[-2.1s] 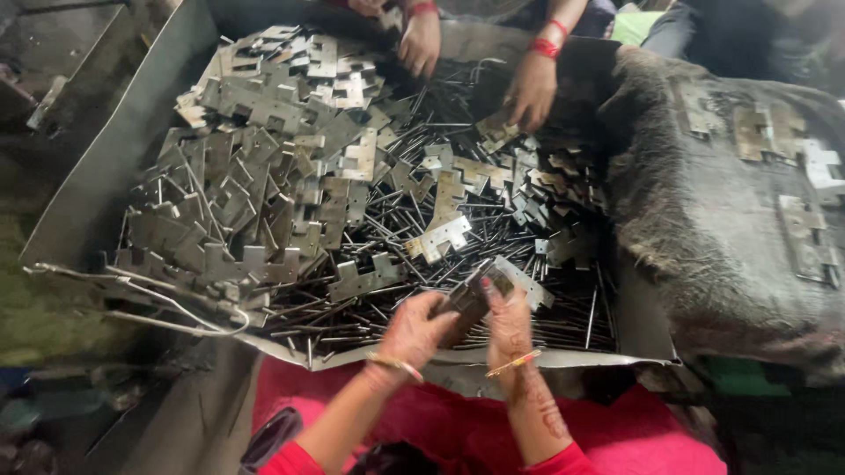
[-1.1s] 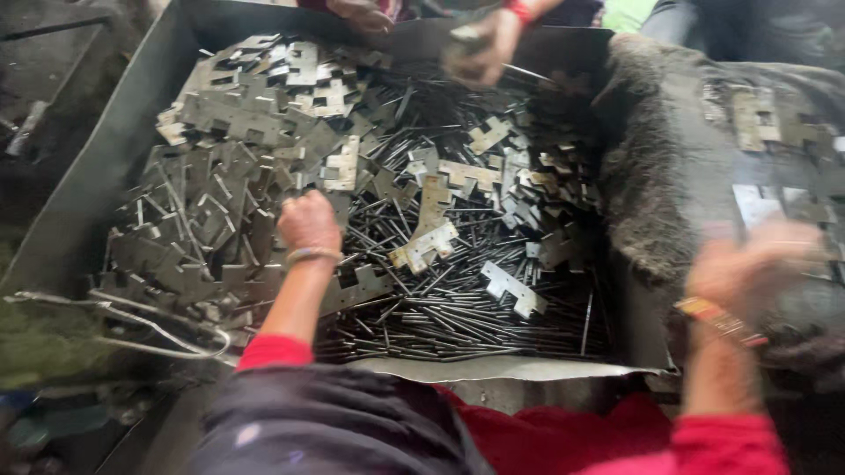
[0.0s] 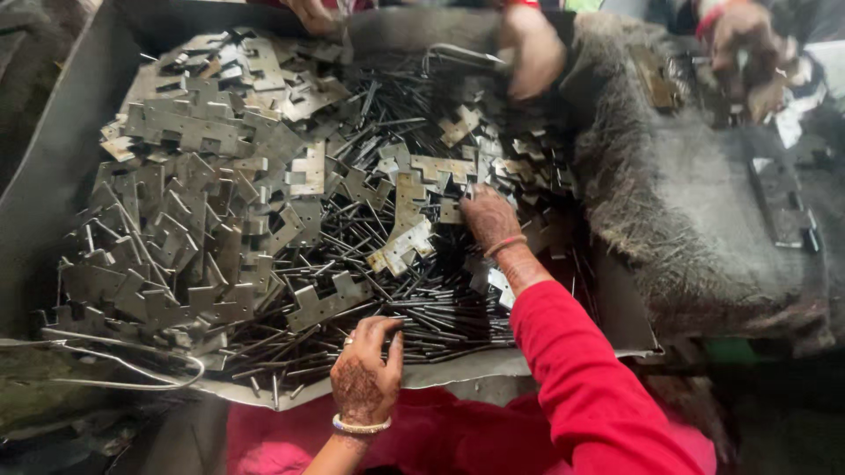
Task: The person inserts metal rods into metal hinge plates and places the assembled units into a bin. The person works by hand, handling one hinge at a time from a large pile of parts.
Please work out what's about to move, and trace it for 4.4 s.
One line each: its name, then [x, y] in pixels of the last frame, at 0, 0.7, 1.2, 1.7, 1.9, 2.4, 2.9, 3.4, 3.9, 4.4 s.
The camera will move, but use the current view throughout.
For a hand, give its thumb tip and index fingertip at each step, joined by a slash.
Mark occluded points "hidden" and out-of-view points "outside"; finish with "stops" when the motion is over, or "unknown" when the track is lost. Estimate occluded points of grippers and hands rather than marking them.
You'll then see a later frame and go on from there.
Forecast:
silver notched hinge plate: [494, 281] [665, 253] [440, 318] [456, 332] [475, 320] [660, 192] [735, 200] [735, 200] [735, 200] hidden
steel notched hinge plate: hidden hidden hidden hidden hidden hidden hidden [466, 229] [529, 288] [435, 334]
shiny brass-tinted hinge plate: [401, 247] [401, 247] [401, 247] [401, 247] [401, 247] [401, 247] [401, 247] [401, 247] [387, 274] [372, 302]
left hand: [399, 334]/[394, 321] [479, 277]/[478, 279] [408, 318]/[405, 301] [434, 341]/[440, 319] [380, 279]/[374, 271] [283, 240]/[269, 245] [413, 272]/[411, 250] [390, 291]/[385, 284] [426, 238]/[418, 216] [353, 304]/[345, 275]
right hand: [471, 211]/[468, 206] [669, 226]/[638, 216] [470, 282]/[435, 283] [473, 334]/[474, 308] [499, 326]/[494, 310] [670, 207]/[695, 199] [500, 295]/[503, 249] [483, 225]/[480, 227] [525, 266]/[512, 264] [461, 297]/[437, 294]

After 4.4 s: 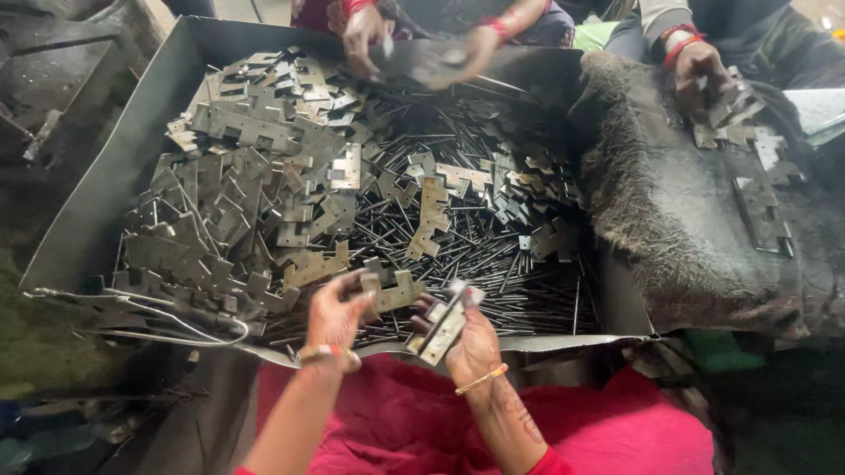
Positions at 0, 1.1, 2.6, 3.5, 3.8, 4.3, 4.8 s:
steel notched hinge plate: [445, 326] [460, 304] [726, 221] hidden hidden hidden hidden
shiny brass-tinted hinge plate: [392, 290] [456, 302] [726, 221] hidden hidden hidden hidden
tarnished steel hinge: hidden hidden [537, 273] [446, 308] [453, 325] [503, 299] [708, 198]
left hand: [373, 295]/[366, 270] [368, 264]/[350, 245] [433, 272]/[427, 262] [426, 296]/[422, 285] [443, 344]/[433, 332] [405, 273]/[387, 268] [382, 266]/[371, 257]
right hand: [468, 294]/[447, 291] [485, 308]/[489, 306] [530, 280]/[523, 273] [483, 295]/[450, 295] [454, 308]/[448, 293] [524, 317]/[521, 301] [645, 203]/[678, 203]

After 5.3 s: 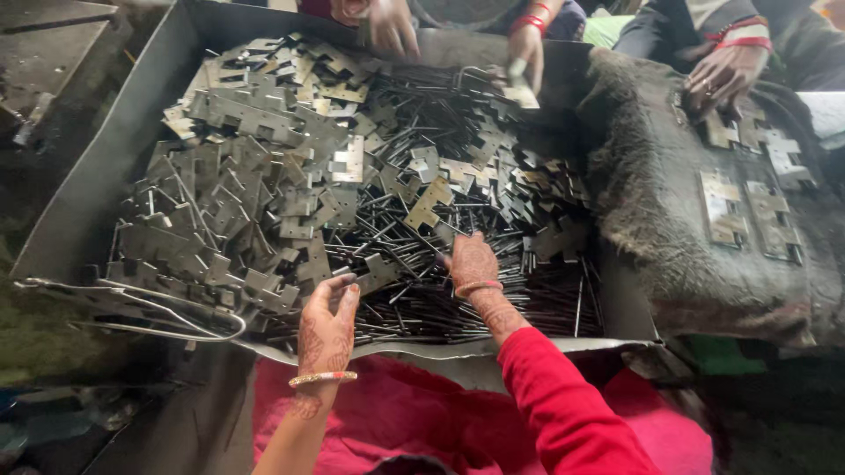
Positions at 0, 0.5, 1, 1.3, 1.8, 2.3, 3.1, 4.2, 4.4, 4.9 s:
grey notched hinge plate: hidden [616, 228] [477, 323] [499, 374] [440, 358] [461, 358] [471, 375] [474, 404] [477, 386] [486, 354]
dull grey hinge plate: [374, 274] [374, 274] [374, 274] [374, 274] [381, 275] [454, 362] [471, 377] [475, 405] [478, 386] [486, 354]
thin steel rod: [338, 285] [561, 253] [453, 334] [491, 391] [430, 377] hidden hidden hidden hidden hidden
left hand: [358, 285]/[355, 278] [419, 212]/[411, 206] [379, 204]/[363, 202] [367, 264]/[351, 256] [373, 287]/[362, 278] [448, 357]/[437, 343] [467, 462]/[472, 331] [470, 449]/[472, 328] [470, 444]/[470, 328] [460, 377]/[464, 350]
right hand: [452, 252]/[458, 250] [587, 250]/[580, 245] [476, 302]/[463, 292] [500, 352]/[490, 333] [447, 341]/[435, 327] [476, 333]/[442, 328] [459, 368]/[453, 331] [460, 379]/[450, 331] [463, 366]/[457, 327] [484, 351]/[505, 306]

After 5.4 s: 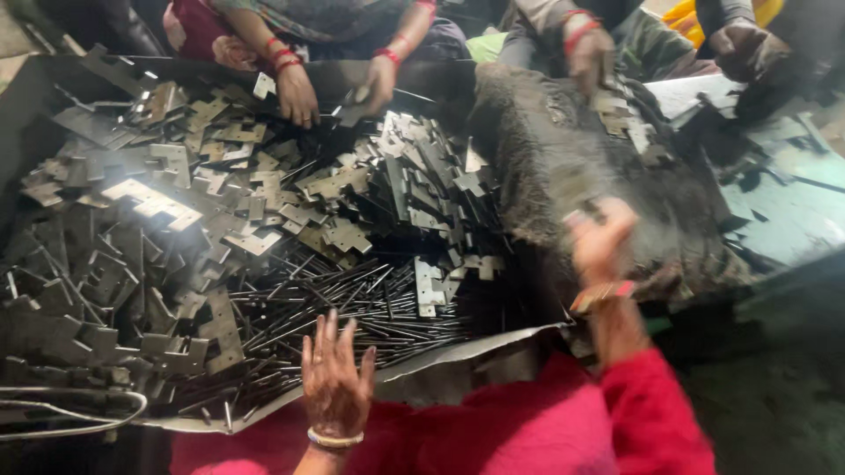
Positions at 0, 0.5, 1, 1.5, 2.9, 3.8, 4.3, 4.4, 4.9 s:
grey notched hinge plate: [576, 198] [606, 190] [606, 190] hidden hidden hidden hidden hidden hidden
dull grey hinge plate: [576, 198] [610, 191] [610, 191] hidden hidden hidden hidden hidden hidden
steel notched hinge plate: hidden hidden hidden hidden [432, 286] [447, 270] [396, 226] [373, 267] [491, 255]
thin steel rod: hidden hidden hidden hidden hidden [282, 328] [290, 326] [288, 326] [450, 251]
left hand: [376, 340]/[353, 310] [368, 357]/[366, 325] [371, 358]/[370, 328] [372, 361]/[372, 334] [228, 305]/[207, 290] [278, 336]/[262, 312] [295, 356]/[288, 331] [293, 356]/[286, 331] [403, 284]/[404, 276]
right hand: [572, 217]/[587, 205] [508, 180]/[537, 173] [397, 194]/[395, 150] [414, 300]/[385, 265] [416, 297]/[413, 284] [411, 293]/[399, 275] [374, 230]/[367, 221] [352, 278]/[357, 268] [460, 250]/[459, 246]

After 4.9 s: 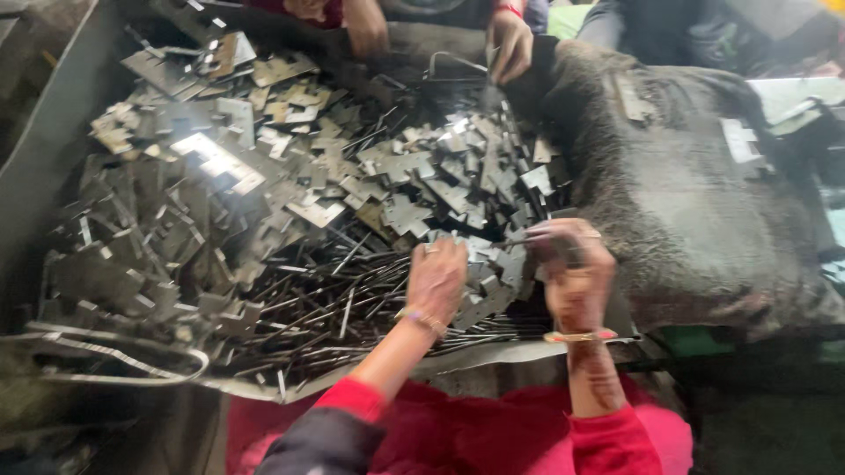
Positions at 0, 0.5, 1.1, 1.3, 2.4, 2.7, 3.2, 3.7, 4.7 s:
steel notched hinge plate: [561, 248] [463, 308] [417, 316] [427, 309] [679, 210] stops
silver notched hinge plate: hidden hidden hidden hidden hidden [352, 255] [558, 213] [502, 309] [423, 319]
thin steel rod: [526, 240] [445, 318] hidden hidden hidden hidden hidden hidden hidden
thin steel rod: hidden hidden hidden hidden hidden [289, 292] [496, 225] [482, 309] hidden
left hand: [457, 264]/[459, 256] [385, 266]/[374, 257] [412, 330]/[409, 317] [404, 310]/[405, 298] [310, 297]/[314, 285] [297, 295]/[302, 281] [394, 226]/[389, 218] [403, 214]/[381, 207] [429, 291]/[420, 261]
right hand: [537, 240]/[537, 236] [456, 285]/[444, 281] [445, 281]/[427, 273] [435, 312]/[437, 285] [417, 267]/[404, 243] [386, 249]/[385, 252] [529, 228]/[531, 222] [498, 297]/[490, 282] [445, 294]/[419, 282]

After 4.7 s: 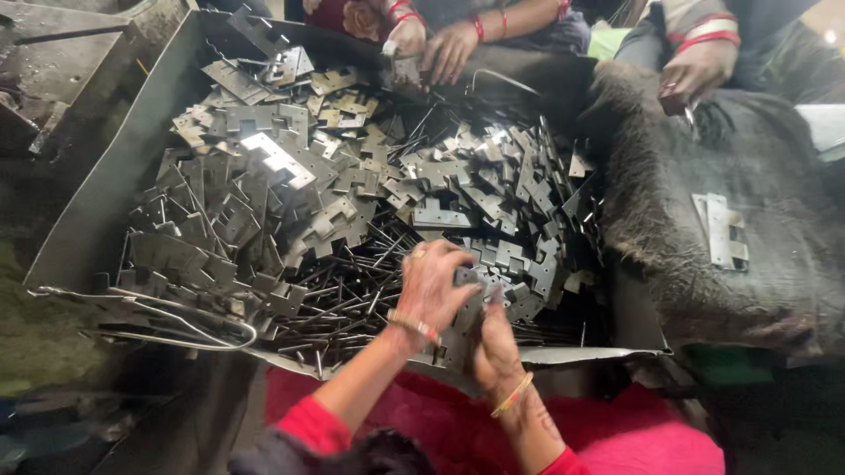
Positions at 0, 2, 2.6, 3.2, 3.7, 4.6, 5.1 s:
silver notched hinge plate: [473, 306] [748, 233] [748, 233] hidden hidden hidden hidden
steel notched hinge plate: hidden hidden [455, 255] [470, 267] [564, 329] [488, 321] [663, 253]
left hand: [476, 287]/[470, 260] [487, 329]/[505, 322] [424, 329]/[426, 311] [437, 222]/[442, 214] [427, 234]/[418, 226] [479, 340]/[475, 329] [416, 293]/[424, 253]
right hand: [487, 297]/[463, 284] [532, 294]/[518, 297] [468, 252]/[471, 253] [489, 260]/[491, 266] [573, 304]/[559, 297] [499, 308]/[507, 281] [679, 266]/[698, 261]

